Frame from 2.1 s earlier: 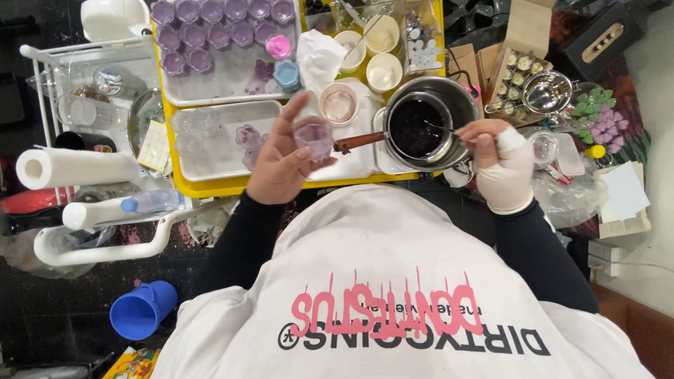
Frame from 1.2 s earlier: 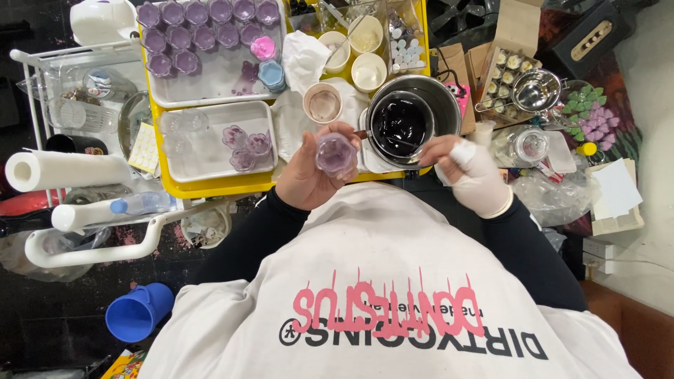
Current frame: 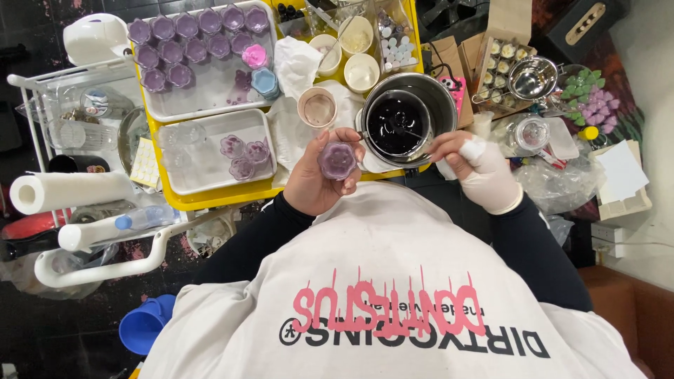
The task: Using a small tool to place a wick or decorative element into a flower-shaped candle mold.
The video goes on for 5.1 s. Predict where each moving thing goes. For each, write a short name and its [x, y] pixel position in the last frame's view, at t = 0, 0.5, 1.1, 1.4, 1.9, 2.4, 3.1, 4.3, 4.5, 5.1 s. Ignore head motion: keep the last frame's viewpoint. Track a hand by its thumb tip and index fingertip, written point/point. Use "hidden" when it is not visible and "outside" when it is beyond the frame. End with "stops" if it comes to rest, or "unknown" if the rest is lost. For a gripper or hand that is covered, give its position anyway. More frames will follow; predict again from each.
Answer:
thin metal spatula with white handle: [430, 145] [457, 119] [454, 127] [456, 127] [455, 126] [455, 125] [454, 125] [438, 122] [440, 120] [458, 125]
left hand: [322, 129]/[354, 140] [317, 129]/[351, 139] [321, 135]/[348, 142] [325, 137]/[352, 145] [327, 140]/[352, 148] [329, 142]/[352, 150] stops
right hand: [445, 153]/[439, 157] [508, 123]/[490, 123] [494, 128]/[489, 121] [495, 126]/[488, 120] [499, 123]/[494, 117] [499, 121]/[493, 115] [498, 123]/[493, 117] [460, 116]/[450, 112] [466, 114]/[457, 109] [501, 119]/[495, 111]

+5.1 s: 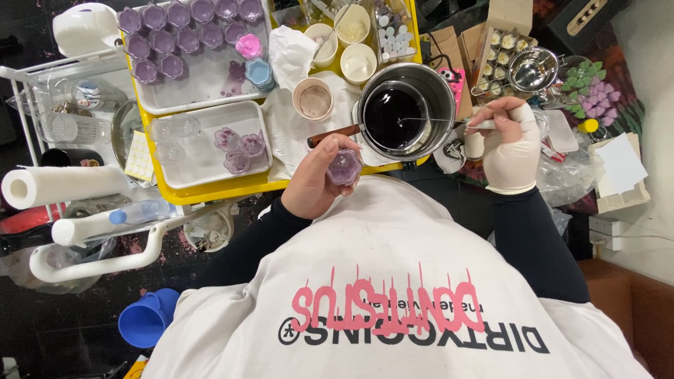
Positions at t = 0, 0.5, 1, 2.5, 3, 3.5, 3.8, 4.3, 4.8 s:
purple flower-shaped candle mold: [344, 167] [343, 167] [345, 169] [383, 153] [377, 152] [384, 148] [381, 152] [372, 141] [374, 130]
thin metal spatula with white handle: [457, 121] [456, 120] [455, 120] [449, 119] [473, 117] [457, 159] [439, 190] [422, 188] [421, 171]
left hand: [329, 140]/[353, 151] [330, 140]/[352, 150] [333, 142]/[355, 151] [378, 136]/[394, 138] [349, 109]/[390, 131] [365, 120]/[393, 128] [369, 123]/[389, 134] [350, 107]/[383, 105] [339, 86]/[388, 100]
right hand: [501, 114]/[495, 106] [501, 115]/[496, 107] [509, 103]/[498, 98] [499, 62]/[485, 50] [560, 63]/[538, 58] [533, 197]/[507, 173] [492, 267]/[467, 226] [447, 275]/[439, 228] [439, 251]/[432, 207]

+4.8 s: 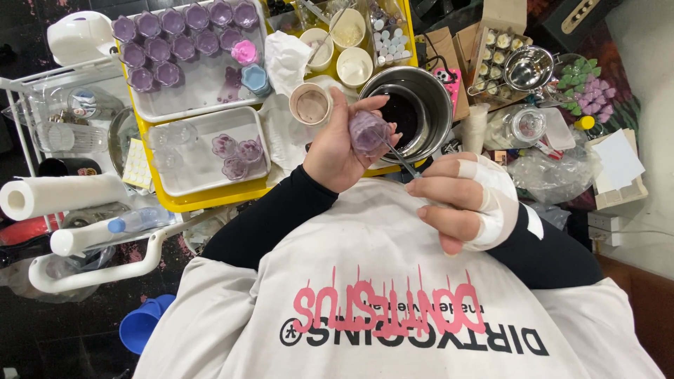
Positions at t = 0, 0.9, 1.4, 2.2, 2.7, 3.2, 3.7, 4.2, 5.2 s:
thin metal spatula with white handle: [415, 174] [404, 161] [413, 145] [431, 130] [435, 122] [437, 120] [438, 142] [433, 163] [424, 186]
left hand: [332, 90]/[381, 102] [332, 87]/[367, 95] [352, 88]/[372, 106] [376, 95]/[384, 106] [378, 94]/[387, 106] [383, 95]/[392, 111] [370, 90]/[381, 108] [366, 88]/[376, 103] [365, 91]/[384, 113]
right hand: [435, 253]/[426, 209] [418, 227]/[419, 193] [448, 179]/[437, 163] [500, 120]/[464, 126] [517, 101]/[476, 111] [521, 94]/[479, 106] [500, 171]/[473, 153] [500, 204]/[467, 181] [461, 267]/[442, 219]

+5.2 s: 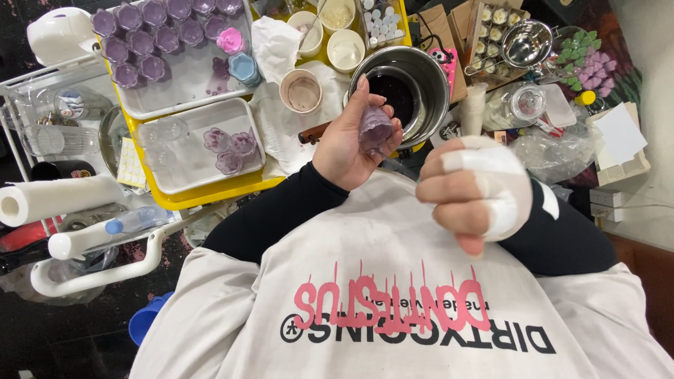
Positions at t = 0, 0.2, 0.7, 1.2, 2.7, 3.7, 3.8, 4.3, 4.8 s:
purple flower-shaped candle mold: [375, 127] [378, 124] [377, 125] [374, 122] [363, 120] [367, 120] [368, 120] [375, 125] [380, 127]
thin metal spatula with white handle: [418, 179] [407, 153] [420, 158] [438, 155] [425, 163] [432, 168] [436, 158] [427, 168] [426, 171]
left hand: [356, 82]/[377, 103] [357, 80]/[380, 103] [355, 79]/[381, 102] [341, 80]/[371, 98] [322, 82]/[354, 95] [322, 83]/[359, 95] [322, 83]/[359, 95] [331, 85]/[371, 100] [339, 86]/[376, 101]
right hand: [459, 261]/[439, 212] [429, 242]/[424, 196] [465, 235]/[442, 191] [512, 208]/[477, 175] [489, 208]/[469, 185] [514, 236]/[471, 194] [514, 227]/[475, 185] [473, 259]/[449, 205] [464, 262]/[448, 208]

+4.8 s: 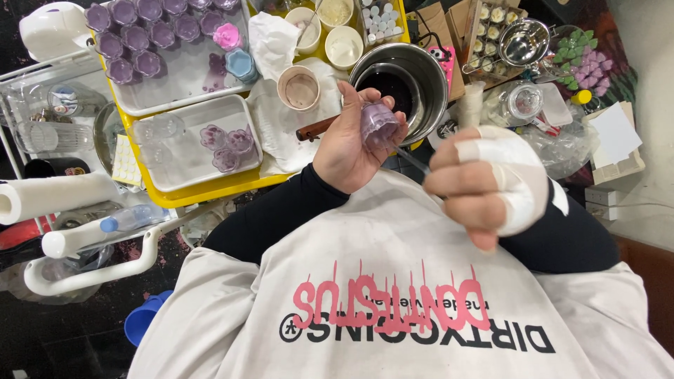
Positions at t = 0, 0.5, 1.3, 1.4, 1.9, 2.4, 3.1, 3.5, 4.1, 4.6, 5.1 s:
purple flower-shaped candle mold: [379, 125] [379, 122] [397, 119] [397, 119] [393, 117] [385, 121] [381, 124] [385, 126] [346, 106] [335, 122] [324, 131]
thin metal spatula with white handle: [425, 169] [447, 173] [473, 104] [469, 103] [492, 105] [440, 166] [441, 176] [451, 170] [476, 109] [426, 107] [421, 103]
left hand: [338, 85]/[375, 100] [342, 84]/[375, 93] [368, 92]/[404, 97] [369, 94]/[406, 98] [365, 92]/[397, 98] [377, 99]/[374, 105] [376, 101]/[373, 111] [375, 101]/[377, 112] [325, 88]/[353, 62] [311, 108]/[335, 84] [307, 117]/[329, 93]
right hand: [464, 260]/[448, 206] [541, 263]/[487, 210] [604, 102]/[547, 99] [597, 92]/[541, 94] [618, 111]/[560, 109] [462, 257]/[458, 208] [468, 269]/[465, 218] [482, 261]/[471, 211] [575, 109]/[537, 107] [457, 92]/[447, 101] [466, 96]/[448, 106]

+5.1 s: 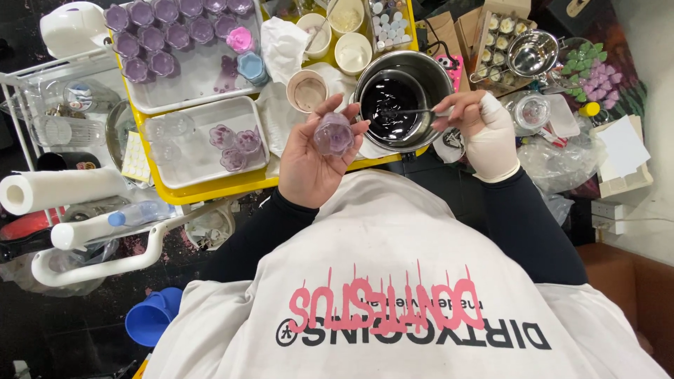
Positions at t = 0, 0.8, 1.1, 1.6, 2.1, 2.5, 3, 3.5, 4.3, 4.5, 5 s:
purple flower-shaped candle mold: [333, 134] [335, 137] [335, 138] [339, 137] [339, 138] [336, 138] [337, 140] [340, 138] [374, 117] [376, 109] [383, 116]
thin metal spatula with white handle: [430, 111] [445, 112] [449, 115] [450, 117] [455, 115] [454, 113] [457, 114] [472, 105] [468, 161] [466, 184] [431, 173]
left hand: [316, 119]/[339, 97] [318, 122]/[339, 101] [319, 122]/[340, 102] [321, 121]/[344, 104] [322, 121]/[343, 103] [320, 122]/[341, 105] [321, 123]/[342, 105] [324, 121]/[345, 102] [352, 95]/[374, 75] [358, 85]/[382, 70] [363, 84]/[386, 63]
right hand: [475, 105]/[457, 114] [509, 100]/[484, 131] [515, 98]/[490, 133] [517, 101]/[490, 136] [530, 102]/[497, 132] [526, 98]/[496, 131] [529, 98]/[498, 130] [512, 89]/[506, 80] outside/[608, 205] [577, 283]/[519, 232] [443, 263]/[443, 218]

